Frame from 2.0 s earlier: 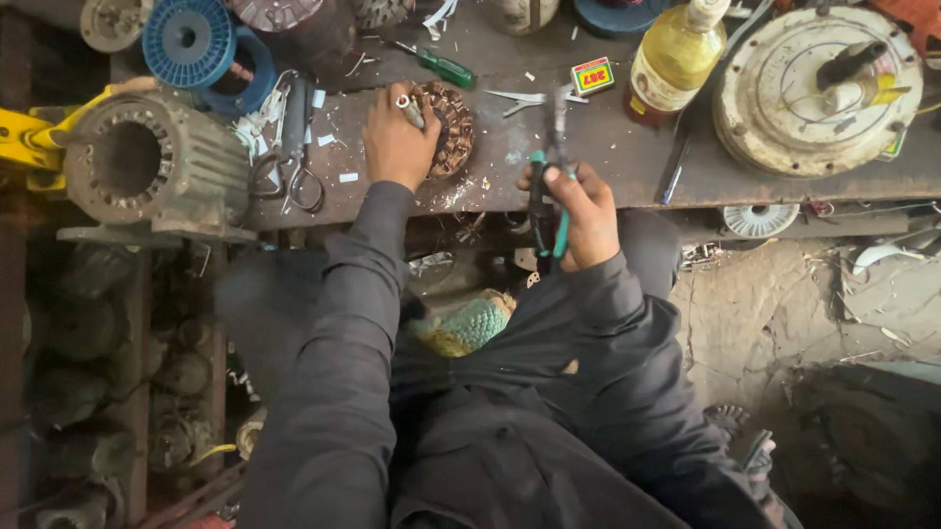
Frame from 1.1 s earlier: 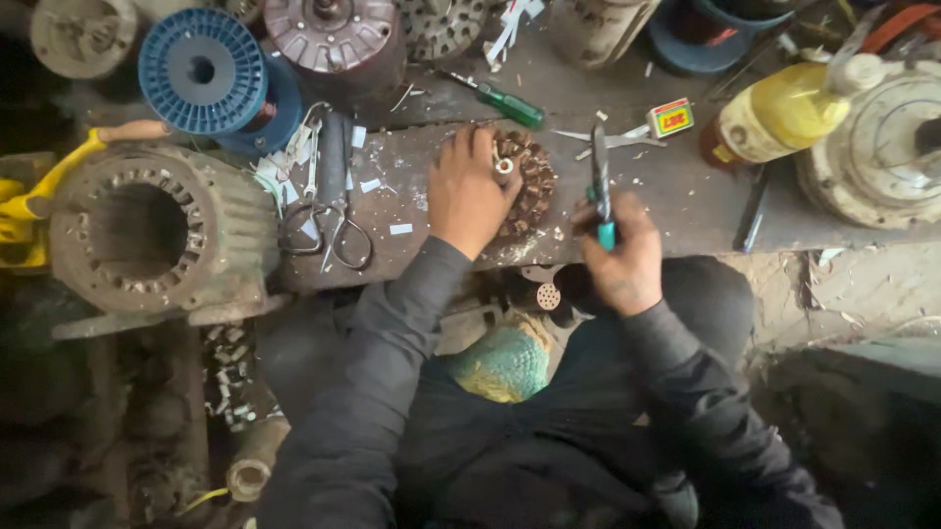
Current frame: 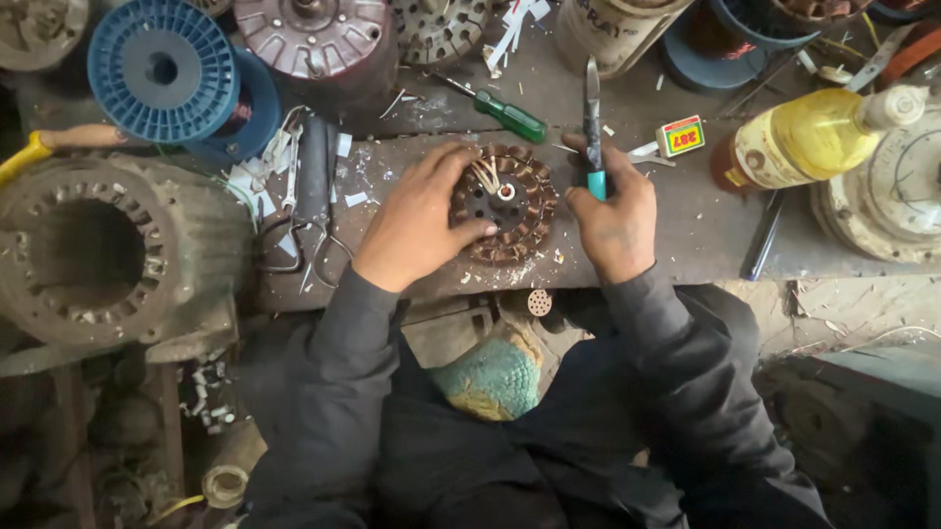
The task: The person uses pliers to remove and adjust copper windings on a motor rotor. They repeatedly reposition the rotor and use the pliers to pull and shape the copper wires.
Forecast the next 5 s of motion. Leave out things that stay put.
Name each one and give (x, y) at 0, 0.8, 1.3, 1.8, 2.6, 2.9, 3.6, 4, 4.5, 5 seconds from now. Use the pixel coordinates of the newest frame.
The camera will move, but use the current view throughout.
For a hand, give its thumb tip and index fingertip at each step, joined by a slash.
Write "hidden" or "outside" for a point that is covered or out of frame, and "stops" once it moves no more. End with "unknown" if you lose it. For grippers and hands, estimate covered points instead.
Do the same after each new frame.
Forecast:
copper-wound motor rotor with shaft: (503, 204) (498, 212) (502, 213) (512, 209) (504, 207) (503, 208) (499, 211) (497, 211) (485, 211) (463, 216)
teal-handled cutting pliers: (594, 147) (560, 167) (579, 158) (588, 168) (607, 248) (599, 249) (625, 248) (606, 228) (576, 211) (619, 206)
left hand: (486, 228)/(470, 148) (470, 228)/(451, 174) (475, 227)/(436, 192) (532, 208)/(493, 141) (510, 192)/(493, 150) (510, 192)/(490, 148) (508, 197)/(489, 157) (498, 195)/(479, 147) (487, 186)/(466, 153) (461, 234)/(459, 153)
right hand: (576, 197)/(574, 139) (548, 208)/(549, 165) (565, 203)/(565, 154) (585, 206)/(583, 159) (640, 283)/(608, 244) (632, 285)/(599, 248) (642, 275)/(638, 247) (604, 243)/(612, 216) (577, 221)/(598, 196) (613, 215)/(620, 210)

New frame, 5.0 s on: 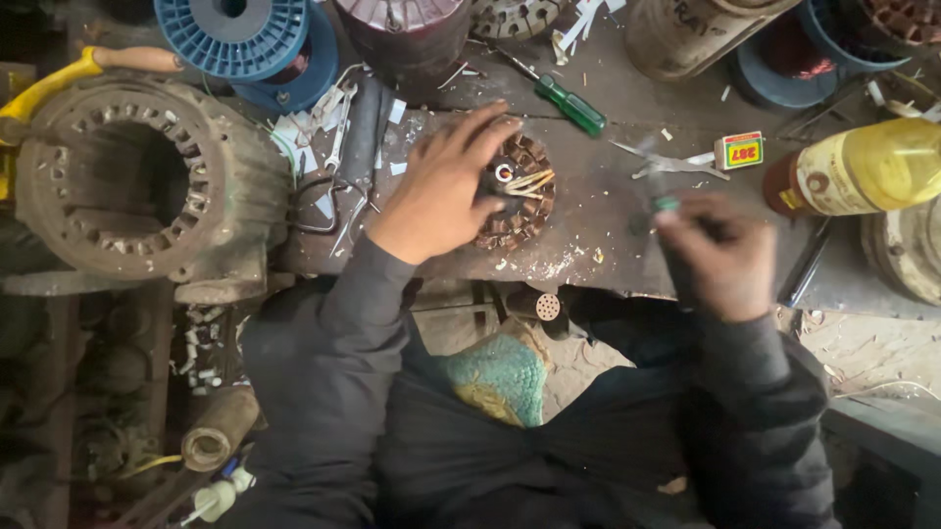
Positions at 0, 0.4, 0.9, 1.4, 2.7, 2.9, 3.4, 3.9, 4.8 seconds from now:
copper-wound motor rotor with shaft: (506, 191) (507, 184) (503, 189) (503, 187) (509, 206) stops
teal-handled cutting pliers: (665, 206) (613, 201) (592, 204) (559, 173) (585, 171) (573, 227) (561, 203) (561, 221) (576, 149)
left hand: (498, 209)/(515, 123) (482, 185)/(503, 130) (499, 228)/(500, 136) (511, 242)/(510, 141) (516, 267)/(516, 155) (531, 248)/(518, 148) (523, 264)/(523, 163) (506, 272)/(525, 168) (502, 247)/(505, 233)
right hand: (659, 214)/(663, 211) (618, 237)/(621, 205) (621, 247)/(598, 196) (574, 202)/(580, 162) (616, 164)/(611, 146) (598, 253)/(609, 218) (595, 227)/(596, 209) (604, 238)/(582, 213) (584, 186)/(599, 159)

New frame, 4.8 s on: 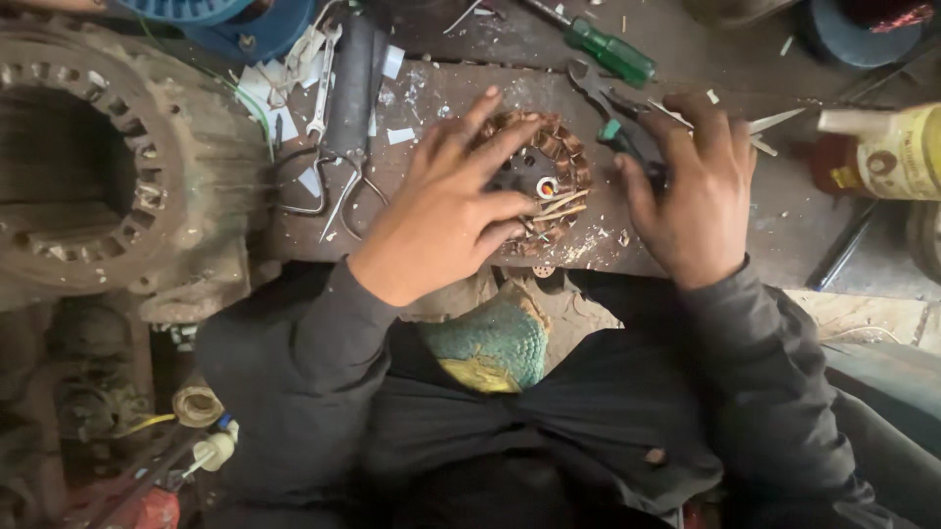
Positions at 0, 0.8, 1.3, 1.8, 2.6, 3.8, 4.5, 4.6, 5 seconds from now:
teal-handled cutting pliers: (617, 118) (637, 115) stops
left hand: (518, 234)/(522, 218) (500, 246)/(482, 240) (564, 244)/(531, 129) (556, 237)/(540, 169) (557, 236)/(535, 170) (512, 218)/(502, 181) (518, 208)/(515, 171) (527, 215)/(543, 165) (516, 205)/(540, 140)
right hand: (619, 163)/(643, 130) (626, 178)/(640, 167) (627, 177)/(638, 157) (600, 207)/(607, 179) (668, 176)/(680, 138) (568, 225)/(569, 204) (537, 223)/(551, 182) (533, 212)/(543, 173) (544, 207)/(555, 181)

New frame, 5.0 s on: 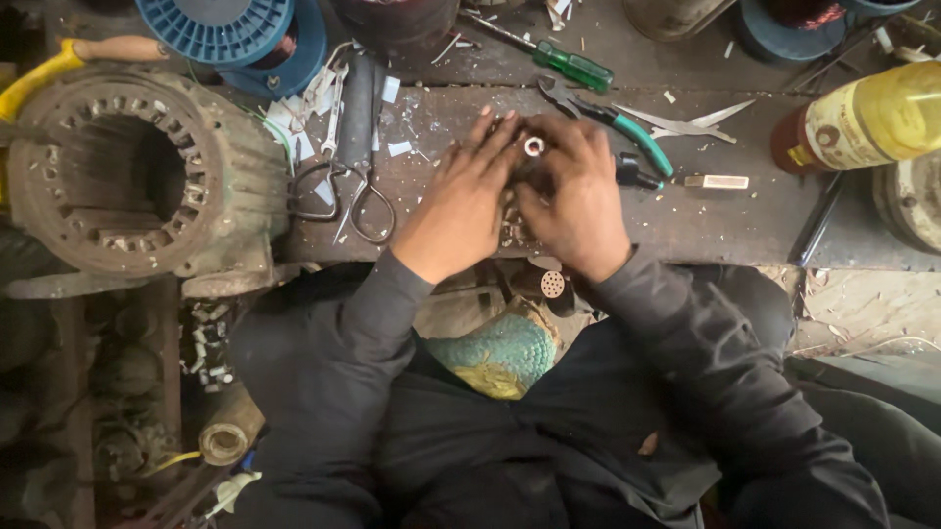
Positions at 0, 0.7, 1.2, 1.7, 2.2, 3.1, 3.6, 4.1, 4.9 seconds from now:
copper-wound motor rotor with shaft: (520, 179) (525, 188) (525, 188) (519, 181) (485, 173) (521, 167) (502, 183) (516, 189) (513, 179)
teal-handled cutting pliers: (600, 116) (600, 116) (600, 116) (600, 116) (587, 119) (653, 222) (529, 311) (592, 248) (553, 253)
left hand: (502, 194)/(514, 137) (494, 162)/(496, 108) (468, 168)/(453, 167) (494, 163)/(490, 146) (513, 175)/(491, 126) (527, 133)/(534, 82) (505, 151)/(520, 111) (537, 167)/(513, 128) (502, 154)/(497, 124)
right hand: (521, 185)/(527, 162) (557, 174)/(557, 141) (545, 155)/(560, 120) (541, 151)/(560, 120) (594, 161)/(624, 140) (653, 241)/(633, 235) (530, 350)/(510, 309) (590, 296)/(592, 240) (564, 311)/(546, 289)

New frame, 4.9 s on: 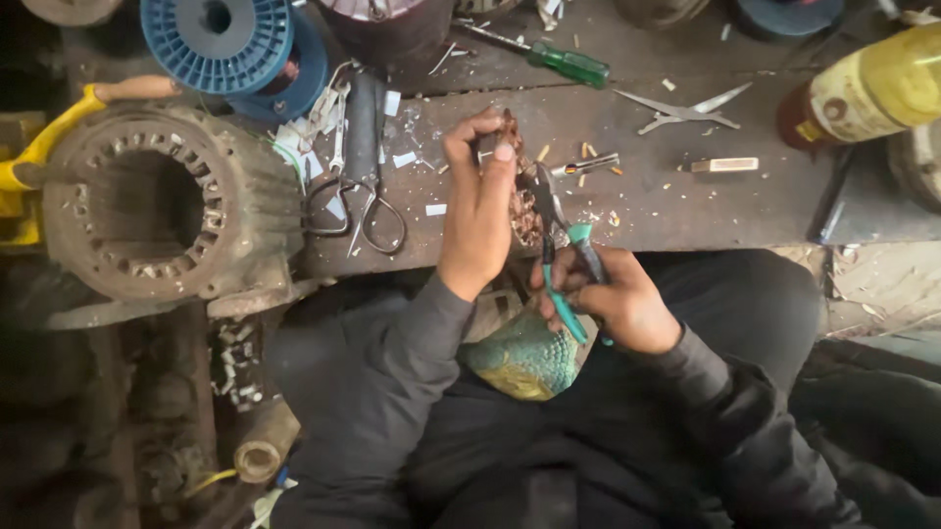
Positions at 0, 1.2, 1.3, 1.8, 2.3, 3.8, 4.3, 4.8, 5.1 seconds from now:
teal-handled cutting pliers: (562, 247) (585, 253) (591, 233) (596, 220) (577, 235) (714, 196) (613, 205) (602, 202) (588, 214)
left hand: (502, 152)/(495, 123) (533, 159)/(517, 129) (534, 161)/(518, 131) (519, 153)/(505, 125) (535, 168)/(519, 137) (512, 162)/(506, 131) (528, 164)/(517, 136) stops
right hand: (577, 305)/(557, 284) (593, 315)/(569, 288) (601, 296)/(579, 267) (614, 282)/(598, 223) (595, 290)/(594, 256) (722, 266)/(720, 227) (647, 239)/(655, 207) (618, 243)/(625, 192) (616, 248)/(637, 198)

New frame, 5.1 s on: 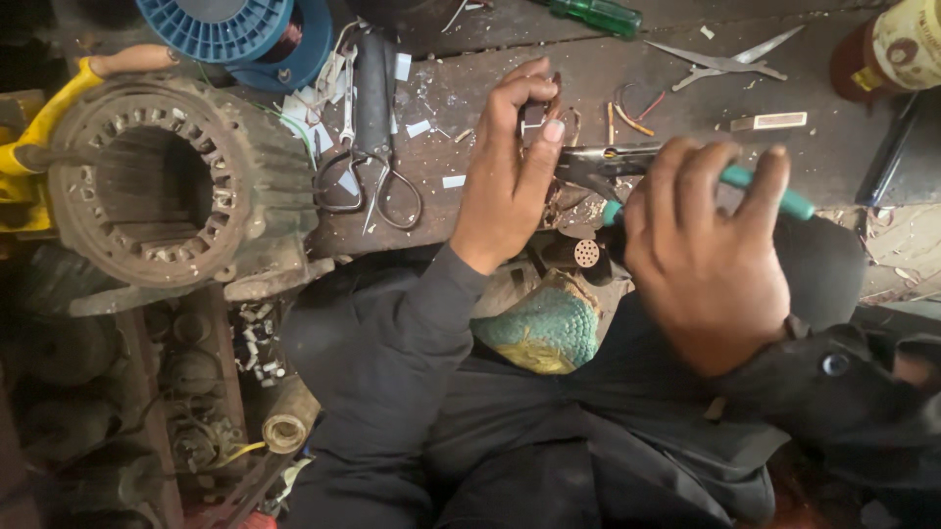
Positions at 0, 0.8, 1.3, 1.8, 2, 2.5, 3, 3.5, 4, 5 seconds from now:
copper-wound motor rotor with shaft: (547, 150) (550, 142) (539, 147) (551, 146) (553, 146) (552, 144) (568, 150) (546, 142) (532, 147) (486, 153)
teal-handled cutting pliers: (623, 179) (614, 203) (708, 200) (642, 168) (643, 164) (629, 156) (629, 210) (659, 221) (617, 187) (655, 169)
left hand: (553, 131)/(543, 100) (553, 125)/(546, 95) (536, 121)/(531, 94) (551, 125)/(543, 97) (555, 129)/(546, 99) (557, 129)/(549, 100) (576, 139)/(563, 105) (542, 123)/(534, 96) (517, 118)/(512, 95) (419, 116)/(441, 102)
right hand: (654, 216)/(679, 159) (631, 275)/(599, 248) (720, 264)/(718, 204) (662, 207)/(679, 163) (663, 196)/(682, 150) (653, 199)/(687, 139) (655, 270)/(648, 229) (628, 288)/(623, 257) (646, 227)/(639, 193) (653, 227)/(651, 166)

